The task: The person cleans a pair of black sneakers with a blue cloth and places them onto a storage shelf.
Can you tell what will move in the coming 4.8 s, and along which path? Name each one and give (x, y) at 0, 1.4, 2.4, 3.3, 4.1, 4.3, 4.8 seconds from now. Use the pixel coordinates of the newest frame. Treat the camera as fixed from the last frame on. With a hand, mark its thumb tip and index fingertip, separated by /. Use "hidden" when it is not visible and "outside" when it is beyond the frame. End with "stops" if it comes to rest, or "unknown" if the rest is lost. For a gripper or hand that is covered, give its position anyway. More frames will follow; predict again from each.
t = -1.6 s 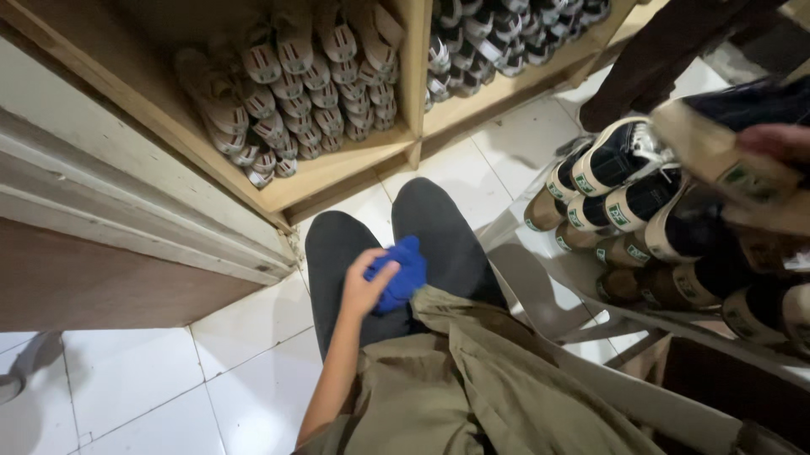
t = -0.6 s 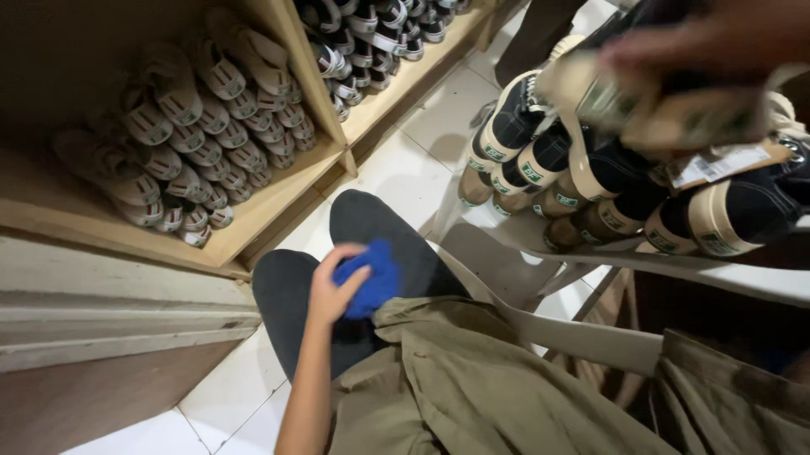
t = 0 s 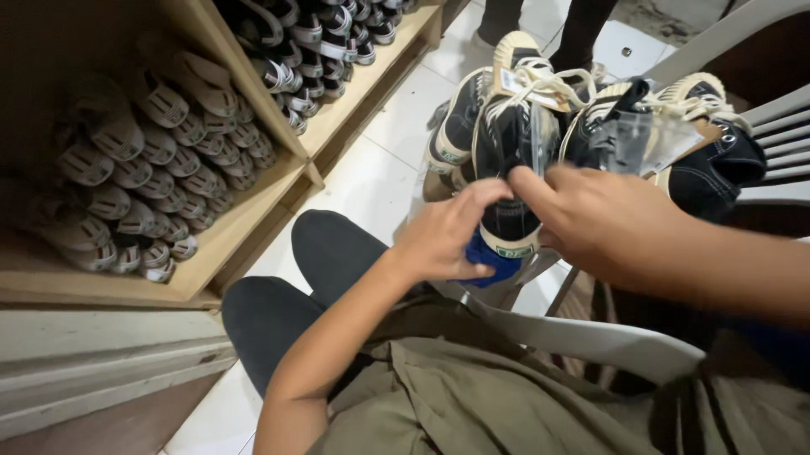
blue cloth: (491, 263) (501, 214) (604, 240) (592, 242) (327, 406) outside (305, 435)
black sneaker with cream sole: (607, 133) (639, 112) (620, 133) (611, 139) (235, 275) (192, 386) (245, 365)
black sneaker with cream sole: (709, 152) (707, 162) (700, 141) (714, 139) (314, 166) (200, 304) (255, 317)
clear plastic bag with black laces: (629, 143) (629, 143) (629, 143) (629, 143) (249, 313) (215, 398) (281, 370)
pair of black sneakers: (516, 145) (511, 130) (511, 130) (511, 130) (511, 130) (511, 130) hidden
left hand: (496, 276)/(506, 201) (505, 237)/(523, 164) (634, 241)/(631, 185) (610, 243)/(621, 205) (308, 401)/(323, 381) outside/(283, 439) (326, 423)/(322, 415)
right hand: (555, 237)/(531, 198) (688, 30)/(722, 56) (674, 224)/(722, 198) (651, 213)/(651, 129) (361, 228)/(353, 236) (273, 349)/(260, 333) (316, 363)/(274, 339)

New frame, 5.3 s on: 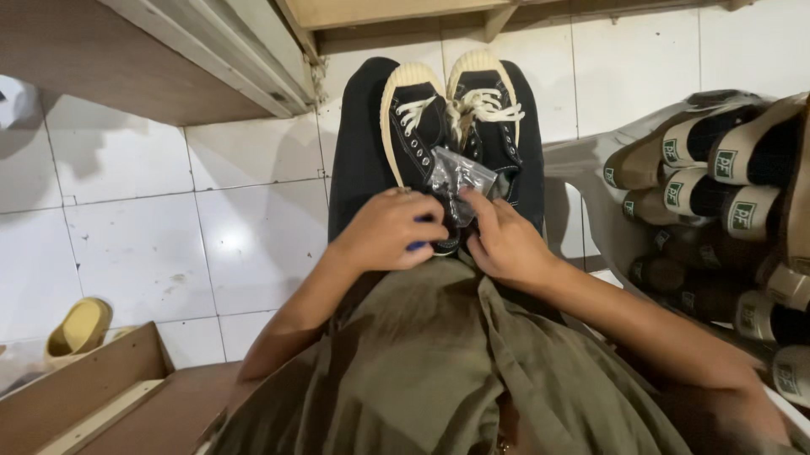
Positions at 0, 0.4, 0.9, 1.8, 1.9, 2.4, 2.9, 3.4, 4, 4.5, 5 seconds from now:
blue cloth: (418, 240) (408, 226) (393, 216) (394, 230) (394, 230) (397, 234) (398, 231) (384, 229) (372, 221) (371, 228) (386, 228)
black sneaker with cream sole: (415, 142) (417, 129) (418, 139) (418, 139) (418, 139) (418, 139) (418, 139) (426, 152) (428, 153) (424, 156) (421, 151)
clear plastic bag with black laces: (458, 181) (472, 194) (433, 189) (457, 185) (455, 186) (453, 196) (437, 182) (408, 154) (399, 142) (394, 149) (417, 153)
left hand: (439, 252)/(445, 244) (444, 200)/(478, 177) (410, 201)/(419, 197) (437, 203)/(452, 175) (440, 204)/(452, 184) (423, 218)/(429, 213) (419, 201)/(428, 185) (377, 177)/(394, 162) (393, 177)/(411, 169) (396, 170)/(412, 170) (380, 178)/(396, 184)
right hand: (475, 236)/(465, 193) (481, 240)/(461, 241) (463, 252)/(456, 224) (474, 212)/(450, 213) (473, 211)/(448, 214) (472, 240)/(480, 212) (480, 242)/(462, 223) (480, 241)/(465, 222) (479, 241)/(469, 221) stops

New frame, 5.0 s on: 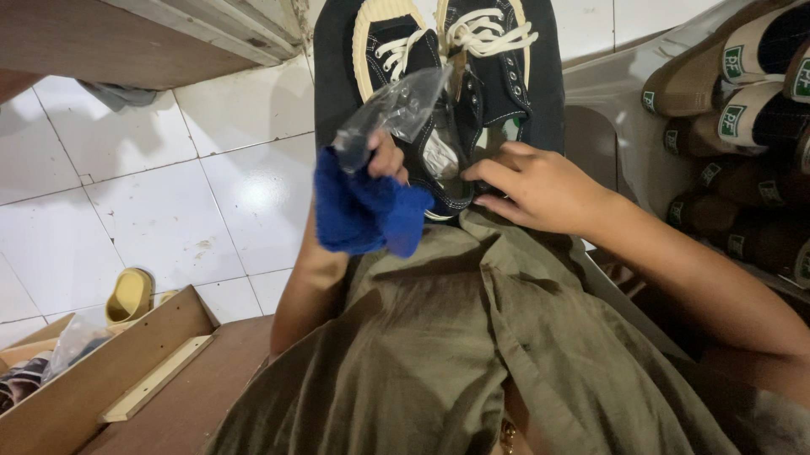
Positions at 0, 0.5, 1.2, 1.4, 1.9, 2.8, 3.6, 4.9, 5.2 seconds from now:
blue cloth: (367, 210) (402, 206) (383, 181) (397, 195) (383, 204) (366, 150) (398, 46) (416, 213) (400, 217)
black sneaker with cream sole: (408, 101) (400, 91) (404, 84) (403, 74) (405, 80) (404, 78) (431, 127) (411, 96) (405, 97)
black sneaker with cream sole: (489, 78) (487, 77) (489, 77) (490, 74) (493, 76) (504, 57) (511, 75) (500, 91) (495, 91)
clear plastic bag with black laces: (390, 116) (422, 122) (410, 100) (469, 139) (457, 176) hidden (440, 168) stops
left hand: (350, 152)/(374, 155) (406, 153)/(387, 153) (389, 127)/(382, 122) (441, 159)/(445, 133) (425, 180)/(432, 186) (449, 177)/(446, 174) (333, 11)/outside (411, 230)/(431, 192) (394, 228)/(418, 199)
right hand: (483, 206)/(475, 185) (482, 206)/(482, 187) (482, 209)/(475, 184) (484, 210)/(478, 187) (477, 210)/(474, 200) (473, 214)/(474, 197) (459, 235)/(456, 210) (487, 216)/(464, 210) (488, 211)/(437, 218)

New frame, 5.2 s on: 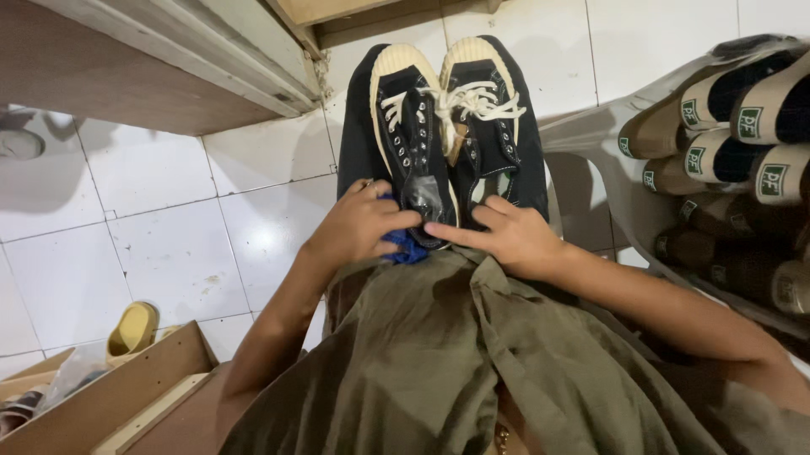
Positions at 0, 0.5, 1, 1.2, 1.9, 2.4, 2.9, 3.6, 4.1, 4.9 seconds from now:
blue cloth: (404, 243) (393, 35) (482, 46) (493, 113) (534, 127) (544, 177) (460, 165) (409, 214) (361, 248) (386, 108)
black sneaker with cream sole: (410, 136) (415, 161) (429, 172) (418, 170) (426, 176) (420, 150) (414, 120) (414, 130) (395, 161) (404, 166)
black sneaker with cream sole: (482, 126) (483, 129) (496, 137) (488, 145) (499, 159) (491, 112) (490, 121) (487, 126) stops
left hand: (398, 253)/(420, 227) (419, 83)/(440, 60) (478, 76)/(499, 44) (479, 148)/(496, 140) (521, 116)/(547, 107) (533, 159)/(557, 138) (468, 229)/(498, 199) (404, 255)/(429, 223) (381, 279)/(368, 252) (420, 175)/(426, 176)
right hand: (481, 232)/(436, 236) (475, 243)/(430, 233) (486, 235)/(441, 236) (465, 255)/(434, 238) (470, 233)/(439, 238) (465, 240)/(443, 234) (469, 234)/(442, 237) (459, 244)/(452, 233) (460, 225)/(429, 215) (458, 235)/(433, 226)

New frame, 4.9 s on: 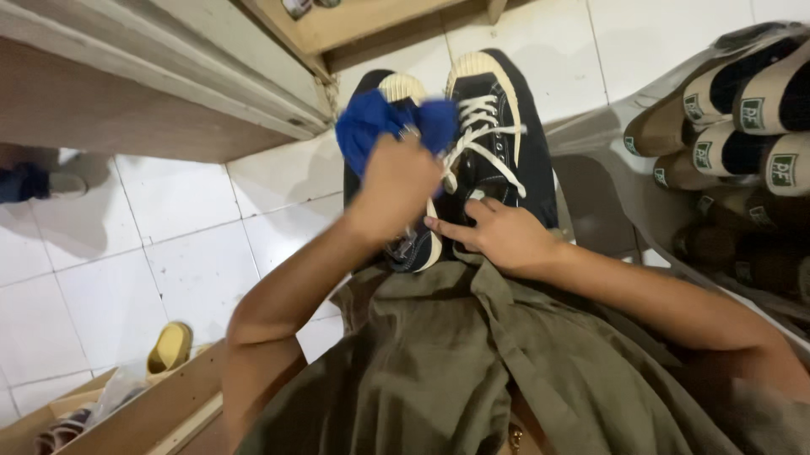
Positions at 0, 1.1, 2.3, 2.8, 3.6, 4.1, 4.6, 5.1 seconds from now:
blue cloth: (386, 124) (429, 162) (428, 253) (390, 199) (385, 205) (415, 115) (408, 113) (414, 88)
black sneaker with cream sole: (408, 177) (408, 137) (411, 148) (419, 161) (420, 162) (416, 184) stops
left hand: (423, 185)/(429, 186) (482, 194)/(482, 187) (411, 269)/(430, 243) (402, 203)/(401, 179) (400, 193)/(410, 169) (399, 160)/(413, 138) (409, 133)/(427, 100) (415, 135)/(433, 115)
right hand: (465, 241)/(439, 233) (469, 241)/(455, 238) (467, 242)/(467, 239) (476, 245)/(480, 240) (470, 245)/(475, 241) (457, 251)/(453, 218) (461, 243)/(442, 238) (462, 236)/(440, 235)

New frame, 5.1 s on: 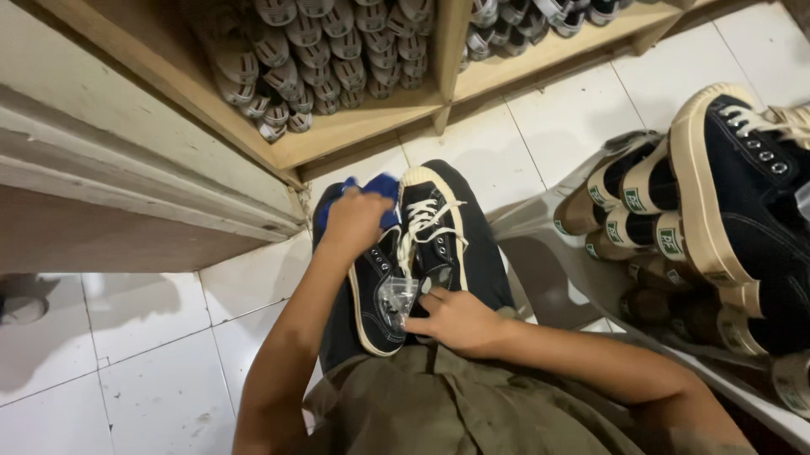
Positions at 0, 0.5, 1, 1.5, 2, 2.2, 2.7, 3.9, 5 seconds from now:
blue cloth: (373, 198) (340, 238) (443, 173) (408, 198) (464, 206) (489, 234) (470, 271) (384, 211) (382, 220)
black sneaker with cream sole: (380, 278) (378, 276) (387, 284) (380, 278) (373, 254) (374, 249) (374, 257) (379, 285) (378, 294)
black sneaker with cream sole: (433, 236) (431, 236) (438, 236) (438, 239) (423, 212) (429, 209) (430, 218) (432, 242) (435, 241)
left hand: (377, 236)/(391, 219) (339, 278)/(349, 267) (425, 188)/(447, 172) (406, 213)/(410, 204) (481, 296)/(476, 284) (468, 252)/(480, 248) (450, 294)/(469, 276) (394, 240)/(390, 219) (396, 259)/(388, 247)
right hand: (426, 324)/(406, 326) (436, 330)/(411, 333) (435, 329)/(416, 329) (428, 329)/(413, 329) (428, 335)/(413, 335) (427, 329)/(410, 327) (428, 332)/(411, 330) (410, 348)/(402, 331) (407, 344)/(408, 332)

